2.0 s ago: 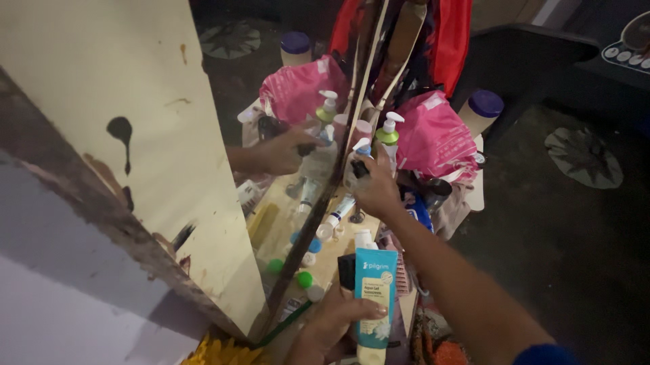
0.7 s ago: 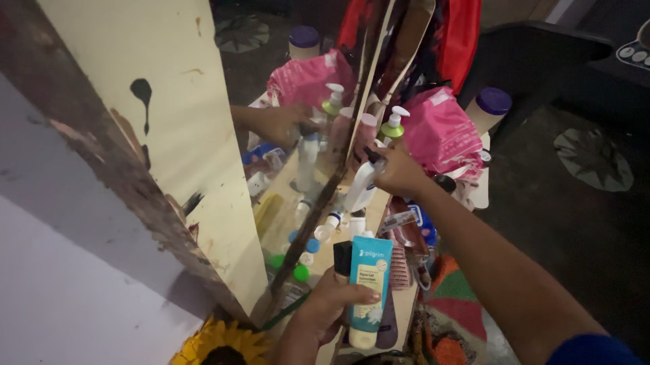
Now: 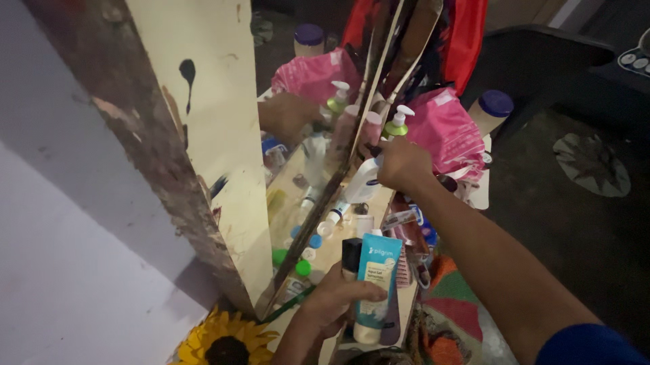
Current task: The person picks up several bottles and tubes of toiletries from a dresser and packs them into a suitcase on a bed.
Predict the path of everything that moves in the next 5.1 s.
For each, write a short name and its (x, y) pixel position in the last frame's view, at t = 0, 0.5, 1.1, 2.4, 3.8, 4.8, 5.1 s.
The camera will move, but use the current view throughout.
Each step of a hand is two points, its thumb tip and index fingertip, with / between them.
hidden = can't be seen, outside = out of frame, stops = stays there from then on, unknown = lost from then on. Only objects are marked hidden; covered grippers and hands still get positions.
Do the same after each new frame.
teal sunscreen tube: (376, 286) (376, 289) (373, 290) (363, 342) outside outside outside
small bottle with black cap: (350, 262) (350, 266) (346, 266) hidden hidden outside hidden
pale lilac bottle with white cap: (392, 306) (390, 309) (391, 313) (389, 359) outside outside outside
small dropper bottle: (377, 154) (381, 148) hidden outside hidden hidden hidden
white Cetaphil pump bottle: (365, 180) (370, 179) (397, 163) stops
left hand: (379, 295)/(384, 277) (379, 299)/(385, 275) (376, 299)/(383, 277) (365, 357)/(373, 330) outside outside outside
right hand: (383, 176)/(381, 155) (380, 169)/(379, 142) (411, 286)/(419, 269) outside/(429, 361) outside outside outside

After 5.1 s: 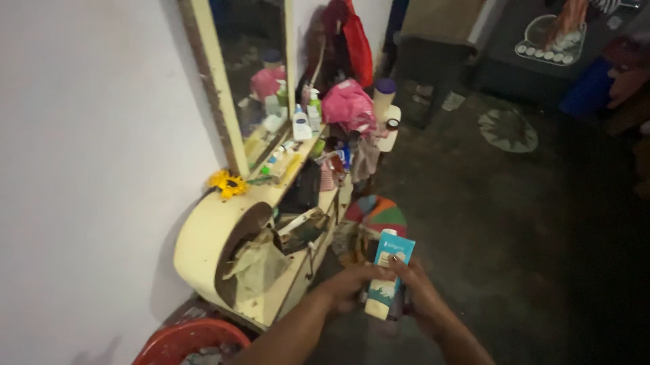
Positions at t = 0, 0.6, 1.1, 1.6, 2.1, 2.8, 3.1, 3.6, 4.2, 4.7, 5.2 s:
teal sunscreen tube: (388, 274) (311, 267) (314, 260) (308, 254) (319, 222) (314, 184) (302, 167) (288, 148) (302, 130) (310, 144) (310, 141)
small bottle with black cap: hidden hidden hidden hidden hidden hidden (285, 157) (272, 138) (287, 122) (294, 136) (296, 134)
pale lilac bottle with white cap: (398, 291) (330, 286) (331, 280) (325, 274) (337, 236) (332, 195) (319, 178) (301, 159) (315, 139) (319, 154) (320, 152)
small dropper bottle: hidden (348, 245) (356, 241) (357, 259) (367, 229) (364, 203) (355, 196) (348, 163) (336, 125) (330, 111) (331, 89)
left hand: (388, 269)/(396, 273) (311, 263)/(327, 263) (313, 255)/(325, 256) (308, 249)/(322, 251) (318, 217)/(336, 208) (312, 176)/(327, 174) (302, 158)/(315, 157) (286, 142)/(301, 149) (304, 128)/(311, 129) (310, 141)/(316, 145) (311, 138)/(316, 142)
right hand: (395, 256)/(392, 259) (336, 242)/(338, 233) (336, 241)/(355, 222) (349, 239)/(344, 238) (356, 216)/(355, 206) (353, 188)/(347, 189) (345, 182)/(341, 177) (336, 161)/(339, 159) (333, 131)/(333, 127) (327, 112)/(329, 114) (329, 91)/(330, 86)

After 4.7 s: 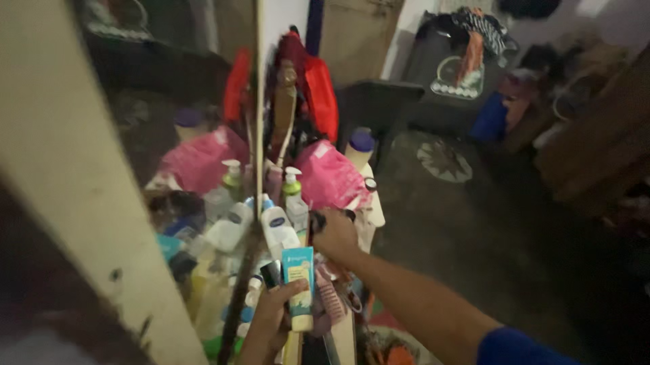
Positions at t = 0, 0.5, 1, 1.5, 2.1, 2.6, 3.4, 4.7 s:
teal sunscreen tube: (300, 286) (300, 283) (316, 276) (301, 267) (298, 272) (297, 282) stops
small bottle with black cap: (272, 277) (275, 274) (292, 266) (277, 259) (273, 263) (273, 272) (273, 281) (275, 278)
pale lilac bottle with white cap: (317, 302) (319, 300) (333, 289) (319, 282) (316, 287) (316, 299) hidden hidden
small dropper bottle: (318, 223) (311, 185) (310, 177) hidden hidden (341, 163) (320, 178) hidden
green pump bottle: (291, 192) (291, 192) (291, 192) (302, 189) (325, 167) (314, 184) (294, 202) (291, 199)
tall pink bottle: (273, 182) (273, 182) (273, 182) (273, 182) (273, 182) (273, 182) (273, 182) (288, 162)
left hand: (301, 283)/(308, 284) (302, 280)/(309, 281) (316, 271)/(323, 271) (302, 263)/(311, 264) (299, 268)/(307, 267) (299, 279)/(307, 276) (298, 289)/(308, 281) (299, 288)/(307, 275)
right hand: (314, 227)/(316, 225) (309, 190)/(308, 180) (306, 184)/(309, 171) (307, 184)/(294, 159) (328, 156)/(326, 143) (333, 161)/(330, 149) (305, 168)/(303, 162) (290, 164)/(286, 160)

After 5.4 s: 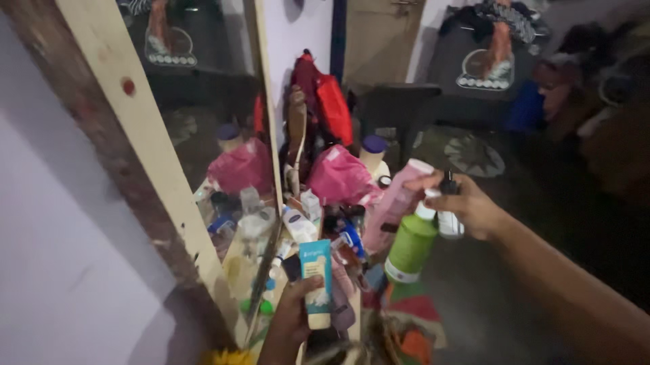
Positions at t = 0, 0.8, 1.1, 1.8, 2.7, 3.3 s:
teal sunscreen tube: (317, 282) outside outside hidden hidden hidden
small bottle with black cap: (294, 271) outside outside hidden hidden hidden
pale lilac bottle with white cap: (339, 296) outside outside hidden hidden hidden
small dropper bottle: (450, 212) (287, 360) outside hidden hidden hidden
green pump bottle: (411, 246) outside outside hidden hidden hidden
tall pink bottle: (394, 207) outside outside hidden hidden hidden
left hand: (316, 280)/(331, 271) outside outside unknown
right hand: (427, 205)/(411, 189) outside/(232, 355) outside unknown

